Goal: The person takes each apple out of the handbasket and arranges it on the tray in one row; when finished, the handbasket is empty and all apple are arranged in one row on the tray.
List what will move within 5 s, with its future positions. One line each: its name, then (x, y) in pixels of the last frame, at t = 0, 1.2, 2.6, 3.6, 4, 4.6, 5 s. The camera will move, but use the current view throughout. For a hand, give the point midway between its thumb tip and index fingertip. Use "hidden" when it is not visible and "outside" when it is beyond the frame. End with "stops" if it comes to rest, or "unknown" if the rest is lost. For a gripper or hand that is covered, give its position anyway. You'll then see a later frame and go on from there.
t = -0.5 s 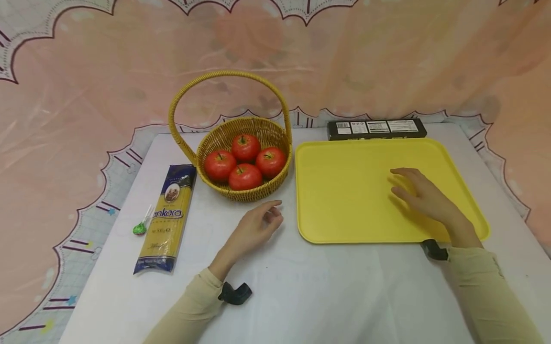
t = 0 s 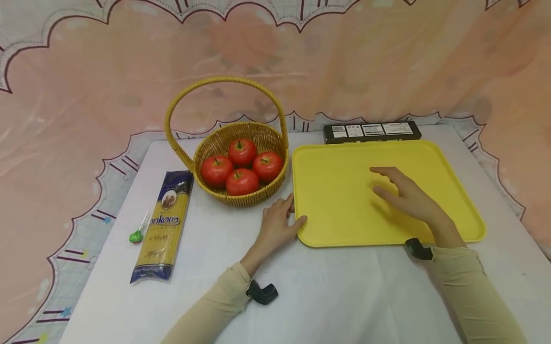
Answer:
right hand: (367, 180) (294, 164) (255, 170) (250, 173) stops

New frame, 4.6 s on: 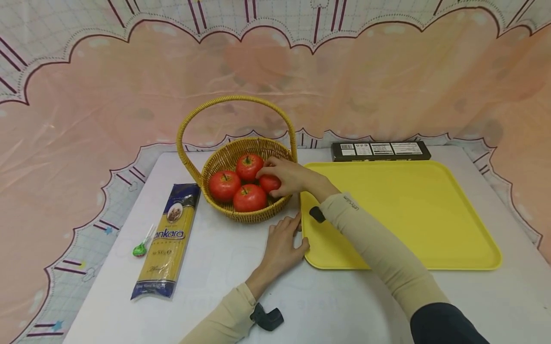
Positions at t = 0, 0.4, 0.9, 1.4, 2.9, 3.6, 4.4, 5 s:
red apple: (271, 183) (273, 182) (275, 179) (279, 177) (315, 173) (324, 180) (328, 189) (327, 191)
right hand: (258, 186) (259, 185) (260, 182) (267, 178) (300, 173) (308, 181) (312, 189) (312, 192)

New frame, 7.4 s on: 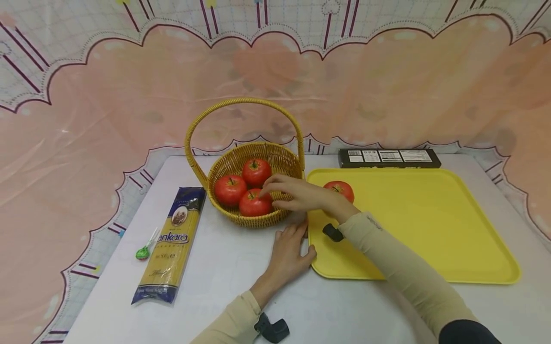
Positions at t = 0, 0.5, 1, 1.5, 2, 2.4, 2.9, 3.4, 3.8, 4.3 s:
red apple: (256, 204) (256, 204) (252, 204) (254, 203) (258, 201) (263, 199) (271, 193) (276, 190) (281, 188) (292, 185)
right hand: (261, 201) (245, 204) (238, 207) (241, 207) (245, 205) (249, 200) (256, 193) (261, 191) (267, 187) (278, 184)

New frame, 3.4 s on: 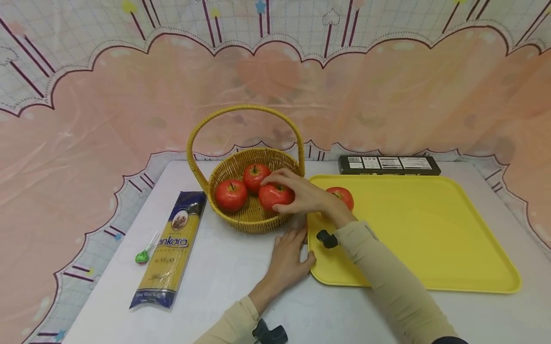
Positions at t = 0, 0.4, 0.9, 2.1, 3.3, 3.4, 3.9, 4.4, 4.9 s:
red apple: (276, 196) (281, 193) (292, 191) (318, 195) (342, 189) (345, 189) (358, 191) (369, 194) (372, 199)
right hand: (261, 196) (267, 192) (278, 190) (305, 194) (330, 188) (333, 187) (345, 188) (353, 189) (356, 195)

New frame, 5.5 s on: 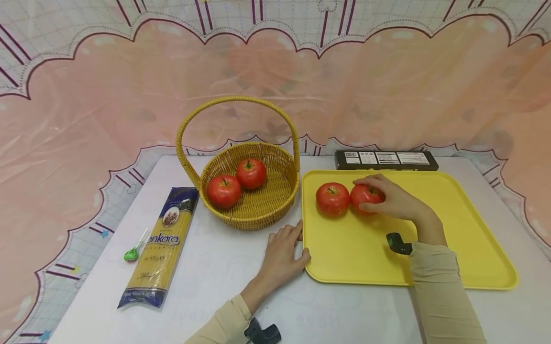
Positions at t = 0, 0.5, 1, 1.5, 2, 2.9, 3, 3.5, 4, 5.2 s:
red apple: (251, 174) (251, 174) (251, 174) (251, 174) (251, 174) (251, 174) (251, 174) (251, 174) (248, 176) (262, 180)
right hand: (351, 196) (351, 195) (350, 187) (327, 181) (292, 184) (261, 181) (258, 179) (246, 176) (237, 180) (248, 185)

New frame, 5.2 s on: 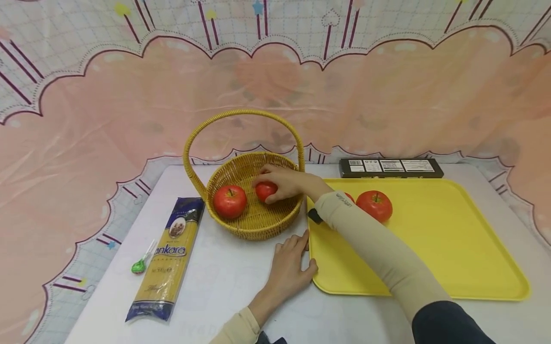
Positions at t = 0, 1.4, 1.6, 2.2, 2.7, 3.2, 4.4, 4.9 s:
red apple: (268, 189) (280, 187) (284, 185) (308, 183) (327, 185) (341, 187) (379, 183) (393, 186)
right hand: (253, 194) (264, 191) (268, 190) (293, 190) (313, 191) (327, 192) (363, 186) (376, 185)

